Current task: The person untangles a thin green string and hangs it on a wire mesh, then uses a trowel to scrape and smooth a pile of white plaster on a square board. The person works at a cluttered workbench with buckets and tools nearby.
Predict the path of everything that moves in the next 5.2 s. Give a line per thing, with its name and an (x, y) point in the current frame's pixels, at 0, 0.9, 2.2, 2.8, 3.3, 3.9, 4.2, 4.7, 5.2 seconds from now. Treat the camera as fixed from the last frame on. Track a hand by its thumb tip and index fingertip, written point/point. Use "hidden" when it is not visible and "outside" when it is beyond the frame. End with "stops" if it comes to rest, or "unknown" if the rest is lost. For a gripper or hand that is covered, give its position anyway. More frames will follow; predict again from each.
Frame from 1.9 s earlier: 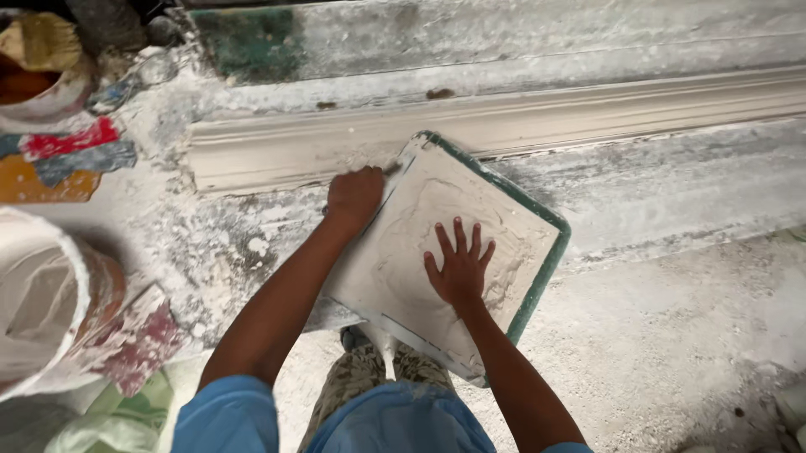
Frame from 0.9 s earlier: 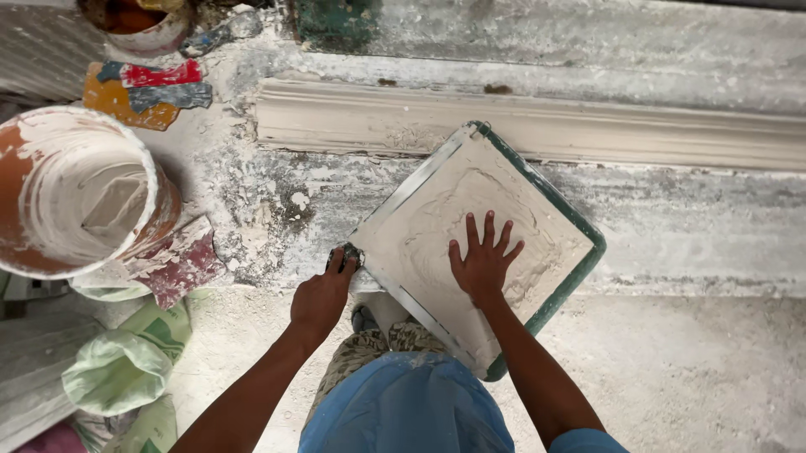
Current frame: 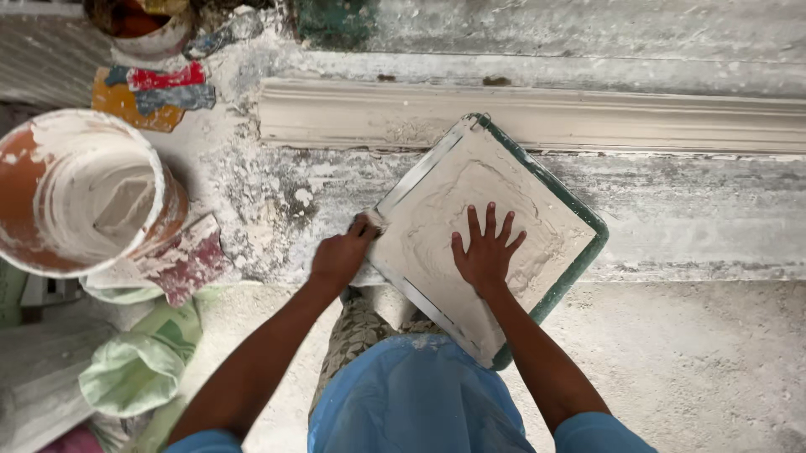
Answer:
square green mold filled with plaster: (484, 239) (484, 239) (484, 239) (484, 239) (484, 239) (473, 240) (465, 236) (454, 238) (461, 247)
small metal trowel with purple handle: (368, 228) (428, 181) (457, 131) (392, 188) (427, 168) (355, 262) (382, 307) (357, 243) (377, 346)
left hand: (352, 250)/(367, 230) (420, 194)/(429, 182) (450, 149)/(459, 133) (388, 209)/(402, 186) (423, 180)/(441, 168) (356, 298)/(353, 261) (401, 311)/(376, 290) (373, 270)/(355, 237) (386, 395)/(382, 346)
right hand: (450, 228)/(469, 195) (467, 204)/(484, 173) (467, 209)/(484, 181) (466, 209)/(482, 181) (467, 204)/(484, 173) (547, 224)/(577, 196) (539, 209)/(566, 195) (531, 275)/(557, 279) (431, 230)/(429, 197)

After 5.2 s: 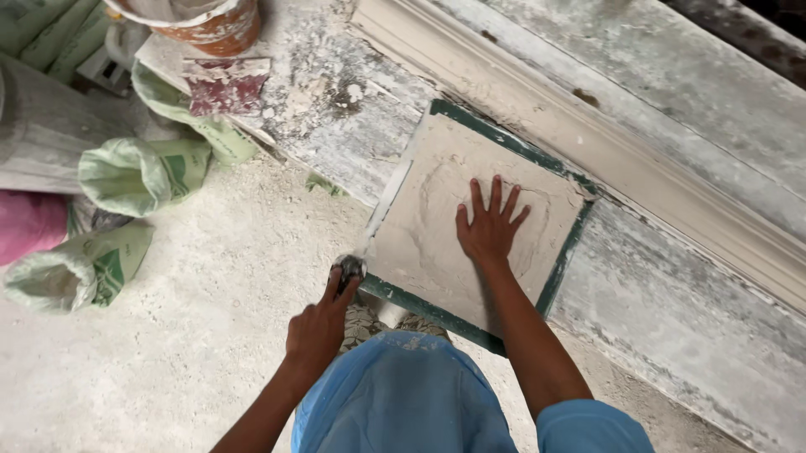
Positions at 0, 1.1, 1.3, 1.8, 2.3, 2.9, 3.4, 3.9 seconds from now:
small metal trowel with purple handle: (348, 273) (362, 242) (390, 193) (419, 139) (427, 133) (425, 145) (408, 168) (361, 109)
left hand: (328, 318)/(351, 276) (347, 287)/(369, 252) (380, 224)/(401, 195) (420, 153)/(431, 144) (426, 151)/(437, 145) (418, 169)/(438, 149) (398, 191)/(395, 157) (370, 120)/(367, 97)
right hand: (457, 202)/(473, 173) (456, 205)/(471, 175) (458, 203)/(473, 173) (459, 203)/(475, 173) (463, 208)/(479, 177) (466, 209)/(483, 180) (475, 211)/(487, 183) (562, 264)/(570, 267)

